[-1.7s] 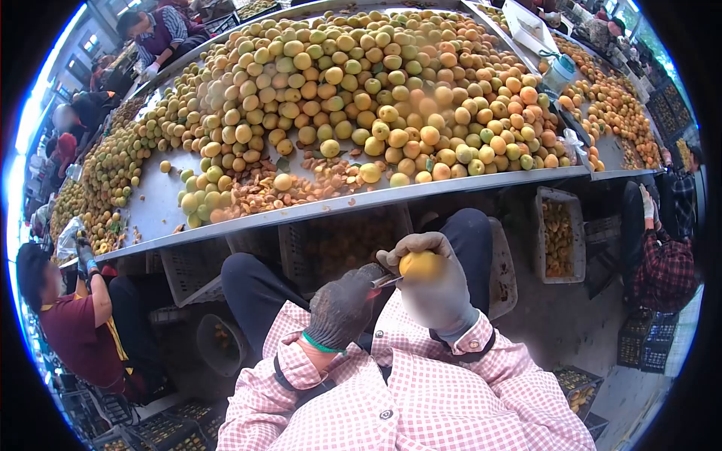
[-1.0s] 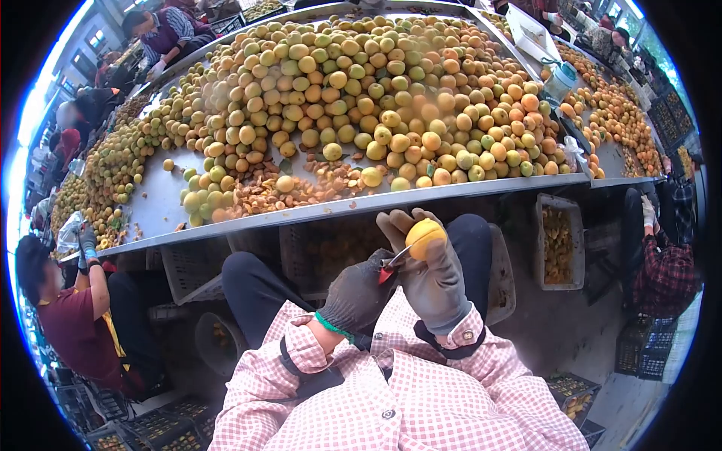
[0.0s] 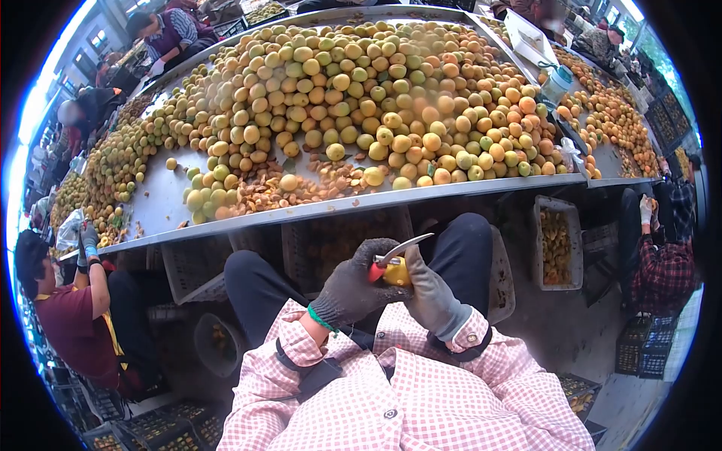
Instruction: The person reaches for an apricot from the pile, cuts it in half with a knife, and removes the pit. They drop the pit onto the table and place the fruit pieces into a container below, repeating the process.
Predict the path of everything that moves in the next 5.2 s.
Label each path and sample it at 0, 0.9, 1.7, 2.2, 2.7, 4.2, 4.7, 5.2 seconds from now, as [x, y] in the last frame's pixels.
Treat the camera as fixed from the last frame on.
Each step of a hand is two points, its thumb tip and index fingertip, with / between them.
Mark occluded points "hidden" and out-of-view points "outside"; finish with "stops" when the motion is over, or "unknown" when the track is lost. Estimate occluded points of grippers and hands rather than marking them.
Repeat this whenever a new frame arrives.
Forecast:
red-handled curved knife: [380, 265] [367, 270] [345, 252] [340, 241] [329, 242] [300, 239] [303, 250] [320, 237]
yellow-orange apricot: [396, 272] [397, 269] [382, 267] [367, 253] [371, 311] [378, 298] stops
left hand: [408, 295]/[393, 244] [404, 284]/[396, 245] [366, 250]/[387, 240] [368, 253]/[369, 226] [353, 247]/[369, 235] [319, 225]/[334, 224] [326, 233]/[336, 231] [345, 222]/[352, 226]
right hand: [414, 255]/[385, 255] [422, 254]/[398, 250] [392, 247]/[391, 249] [360, 260]/[357, 243] [368, 294]/[352, 299] [360, 309]/[362, 284] [365, 309]/[366, 286] [368, 303]/[368, 290]

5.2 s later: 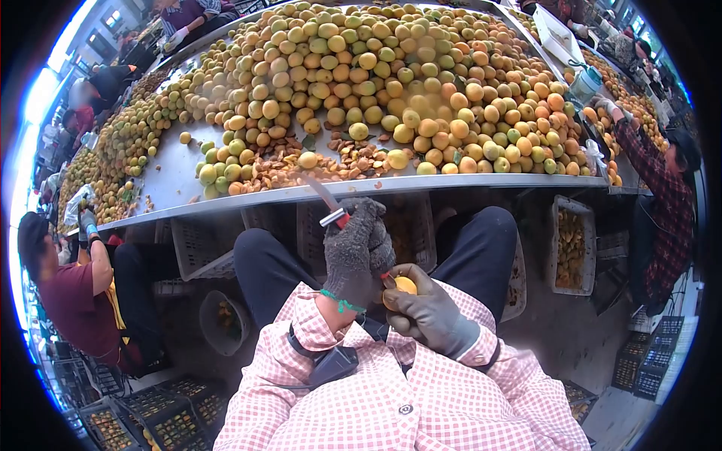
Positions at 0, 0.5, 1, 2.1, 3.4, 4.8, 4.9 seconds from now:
red-handled curved knife: [342, 219] [340, 220] [279, 199] [279, 209] [369, 257] [388, 281] [388, 281]
yellow-orange apricot: [399, 292] [397, 287] [397, 249] hidden hidden hidden hidden
pale yellow apricot: [308, 160] [308, 160] [308, 160] [317, 145] [395, 261] [411, 274] [410, 274]
left hand: [370, 204]/[377, 209] [372, 206]/[378, 212] [297, 179]/[303, 192] [298, 201]/[300, 202] [368, 264]/[365, 244] [400, 300]/[402, 272] [404, 300]/[403, 273]
right hand: [387, 293]/[387, 279] [377, 290]/[381, 265] [408, 223]/[390, 227] [311, 139]/[315, 144] [374, 275]/[375, 246] [398, 293]/[400, 234] [398, 291]/[398, 241]

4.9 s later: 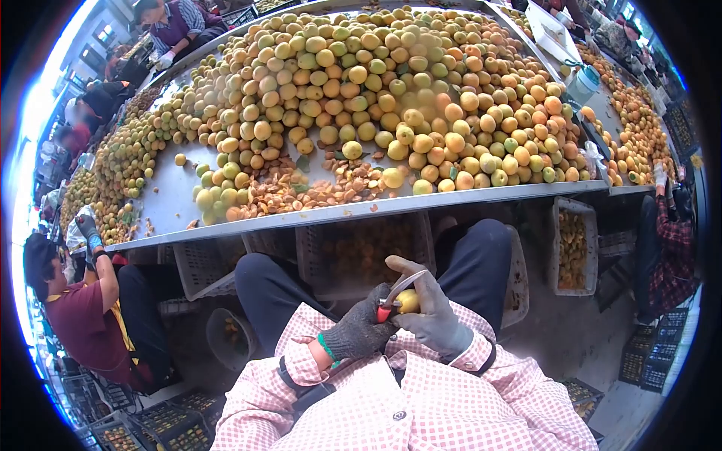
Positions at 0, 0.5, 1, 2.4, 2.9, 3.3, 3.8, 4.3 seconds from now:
red-handled curved knife: [386, 307] [387, 286] [382, 295] [372, 284] [387, 294] [387, 300] [390, 286] [386, 278]
pale yellow apricot: [407, 300] [407, 292] [432, 289] [443, 263] [435, 293] [428, 306] [432, 292] [419, 295]
left hand: [402, 324]/[400, 298] [396, 299]/[382, 274] [391, 305]/[387, 280] [388, 289]/[385, 274] [396, 302]/[393, 282] [393, 303]/[391, 287] [394, 287]/[393, 268] [387, 281]/[392, 265]
right hand: [395, 318]/[393, 271] [390, 302]/[393, 276] [413, 305]/[414, 259] [447, 253]/[434, 225] [410, 292]/[421, 259] [403, 304]/[414, 273] [405, 284]/[419, 259] [399, 279]/[411, 250]

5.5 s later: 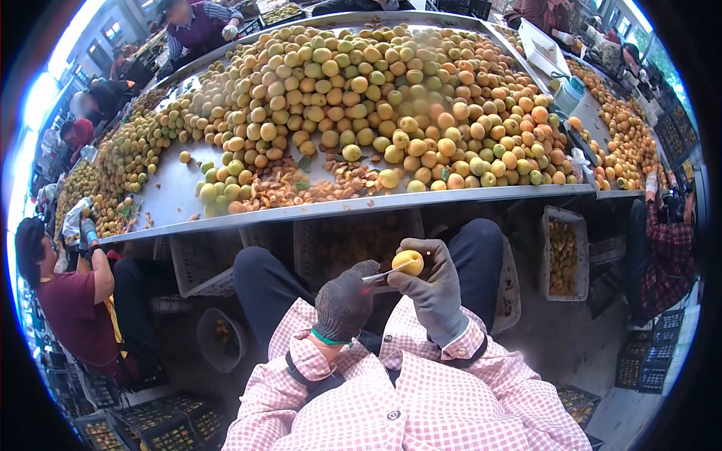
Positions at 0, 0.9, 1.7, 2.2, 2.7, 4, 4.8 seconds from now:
red-handled curved knife: [370, 282] [345, 259] [374, 266] [349, 235] [339, 248] [345, 245] [324, 238]
pale yellow apricot: [407, 264] [407, 256] [394, 267] [392, 252] [365, 298] hidden [394, 291]
left hand: [373, 281]/[377, 267] [376, 268]/[373, 252] [410, 275]/[407, 254] [365, 232]/[370, 228] [365, 248]/[376, 242] [343, 215]/[361, 202] [350, 231]/[359, 224]
right hand: [392, 278]/[407, 245] [422, 243]/[405, 230] [407, 260]/[394, 262] [409, 236]/[386, 240] [369, 279]/[357, 283] [379, 290]/[380, 279] [379, 297]/[376, 285]

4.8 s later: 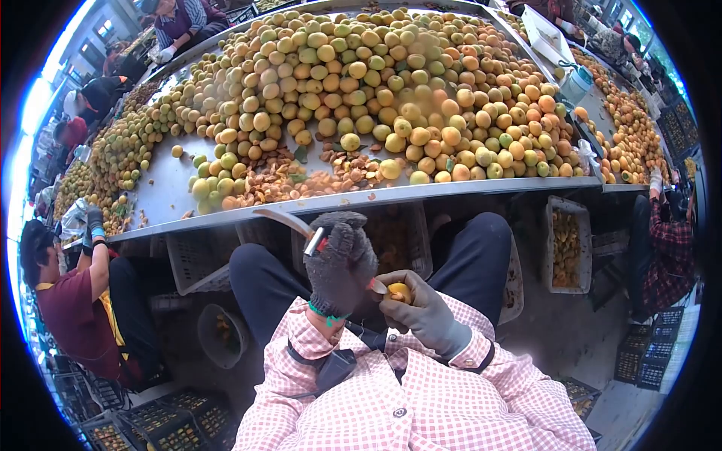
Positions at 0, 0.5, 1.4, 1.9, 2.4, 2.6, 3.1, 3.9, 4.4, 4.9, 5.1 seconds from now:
red-handled curved knife: [322, 241] [307, 261] [323, 233] [277, 233] [270, 229] [275, 225] [306, 220] [346, 231] [365, 245] [378, 253] [378, 258]
pale yellow apricot: [398, 294] [393, 298] [388, 285] [388, 249] hidden hidden hidden hidden hidden hidden hidden
orange apricot: hidden hidden hidden hidden hidden hidden hidden [397, 194] [411, 218] [416, 246] [413, 249]
left hand: [350, 234]/[360, 225] [322, 263]/[332, 260] [331, 221]/[351, 235] [274, 215]/[284, 223] [272, 216]/[282, 219] [283, 215]/[295, 219] [322, 212]/[331, 219] [369, 237]/[367, 222] [385, 255]/[375, 233] [393, 263]/[385, 236] [390, 270]/[384, 241]
right hand: [382, 302]/[379, 288] [380, 305]/[376, 287] [376, 292]/[375, 284] [400, 231]/[384, 236] [324, 195]/[325, 160] [384, 134]/[379, 114] [396, 152]/[398, 134] [410, 180]/[386, 174] [401, 238]/[394, 199] [402, 272]/[402, 231] [399, 272]/[399, 237]

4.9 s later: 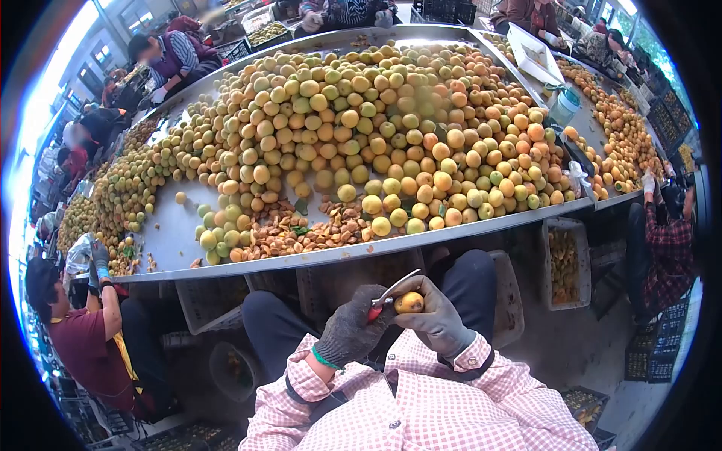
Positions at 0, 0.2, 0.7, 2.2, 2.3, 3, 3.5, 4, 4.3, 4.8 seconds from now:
red-handled curved knife: [377, 308] [378, 311] [373, 314] [396, 320] [394, 305] [380, 335] [380, 329] [385, 314] [362, 304] [386, 318]
orange apricot: [410, 302] [407, 305] [402, 312] [414, 311] [418, 300] [428, 315] [424, 315] [425, 296] [423, 292] [433, 304]
left hand: [391, 315]/[382, 293] [388, 321]/[381, 296] [395, 327]/[382, 301] [399, 331]/[395, 315] [397, 314]/[393, 296] [384, 338]/[388, 317] [376, 332]/[379, 313] [398, 323]/[394, 312] [387, 316]/[385, 305] [396, 322]/[392, 297]
right hand: [398, 326]/[396, 289] [395, 326]/[395, 295] [383, 320]/[387, 302] [401, 327]/[402, 300] [413, 309]/[407, 287] [409, 340]/[416, 301] [409, 335]/[412, 303] [414, 303]/[405, 277] [425, 304]/[417, 262] [418, 323]/[422, 286]

